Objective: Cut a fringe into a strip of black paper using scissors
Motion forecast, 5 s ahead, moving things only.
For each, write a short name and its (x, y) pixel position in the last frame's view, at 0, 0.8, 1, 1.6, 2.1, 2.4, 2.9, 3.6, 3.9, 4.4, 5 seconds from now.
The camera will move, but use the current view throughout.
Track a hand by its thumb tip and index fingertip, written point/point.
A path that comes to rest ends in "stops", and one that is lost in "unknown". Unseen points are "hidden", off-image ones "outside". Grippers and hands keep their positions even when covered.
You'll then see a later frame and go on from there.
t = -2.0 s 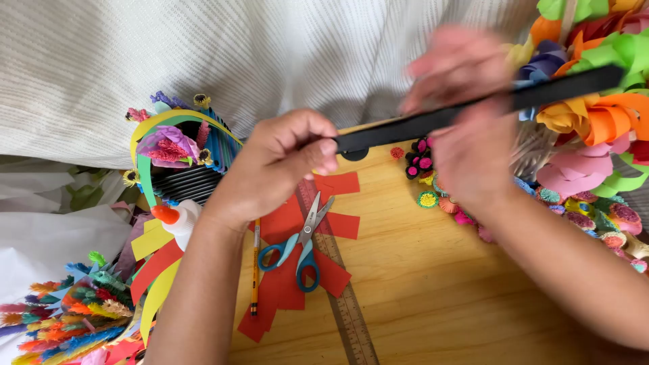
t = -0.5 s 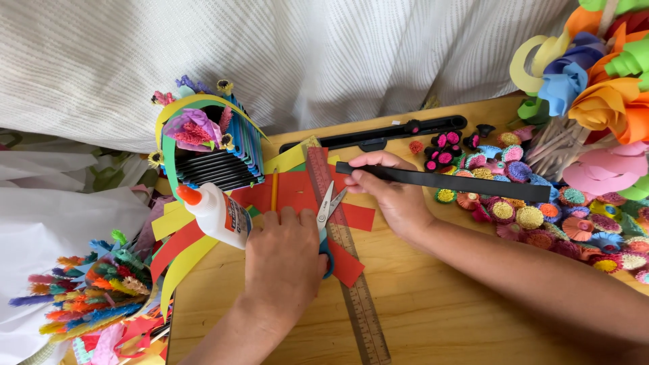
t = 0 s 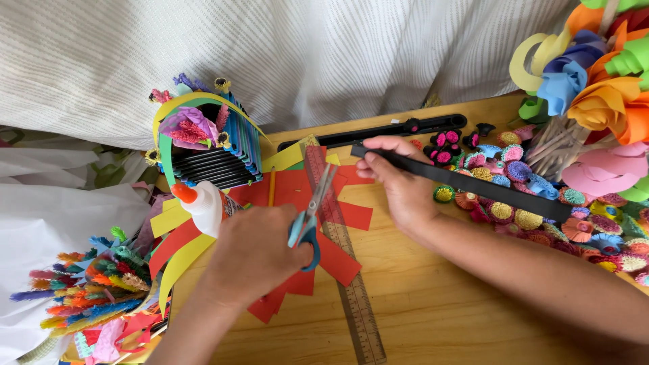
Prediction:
black paper strip: (461, 182) (461, 178) (478, 182) (523, 213) (509, 179) (502, 175) stops
blue-handled scissors: (309, 218) (321, 177) (329, 175) (361, 188) (366, 182) (361, 189) (364, 196) (364, 197) stops
left hand: (307, 248)/(295, 235) (346, 211)/(337, 190) (356, 212)/(348, 174) (392, 224)/(374, 187) (379, 217)/(375, 177) (382, 224)/(372, 184) (374, 232)/(373, 186) (370, 236)/(376, 196) (370, 237)/(376, 192) (371, 235)/(375, 204) (375, 231)/(377, 209)
right hand: (367, 155)/(365, 143) (361, 158)/(365, 146) (370, 164)/(370, 151) (397, 174)/(395, 157) (388, 159)/(391, 143) (388, 163)/(391, 147) (389, 172)/(390, 157) (392, 173)/(398, 156) stops

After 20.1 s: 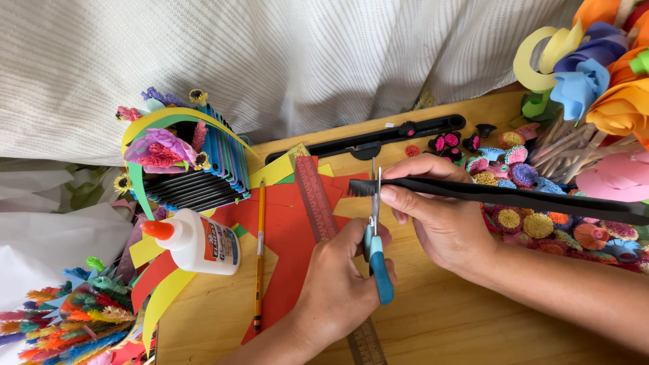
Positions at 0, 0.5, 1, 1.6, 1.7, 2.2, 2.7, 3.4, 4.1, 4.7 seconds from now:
right hand: (385, 195)/(390, 178) (384, 193)/(389, 176) (385, 192)/(391, 174) (384, 195)/(390, 177) (385, 195)/(389, 178) (384, 194)/(390, 177) (386, 195)/(393, 178) (386, 194)/(393, 179) (386, 193)/(394, 184) (393, 183)/(389, 175)

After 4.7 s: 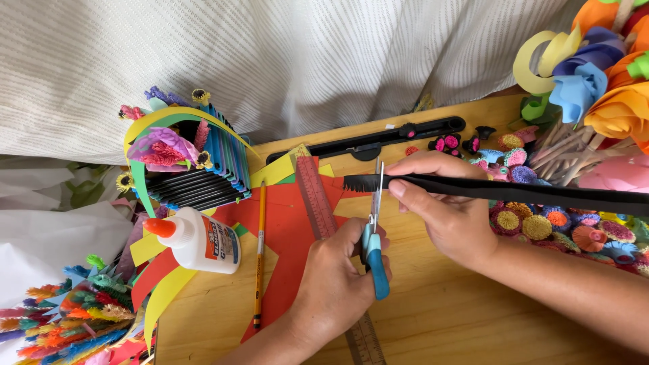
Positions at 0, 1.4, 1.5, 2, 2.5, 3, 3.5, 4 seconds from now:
right hand: (394, 183)/(390, 174) (386, 188)/(393, 177) (386, 187)/(393, 177) (387, 190)/(395, 178) (387, 190)/(396, 179) (388, 191)/(396, 179) (388, 193)/(396, 181) (387, 196)/(396, 183)

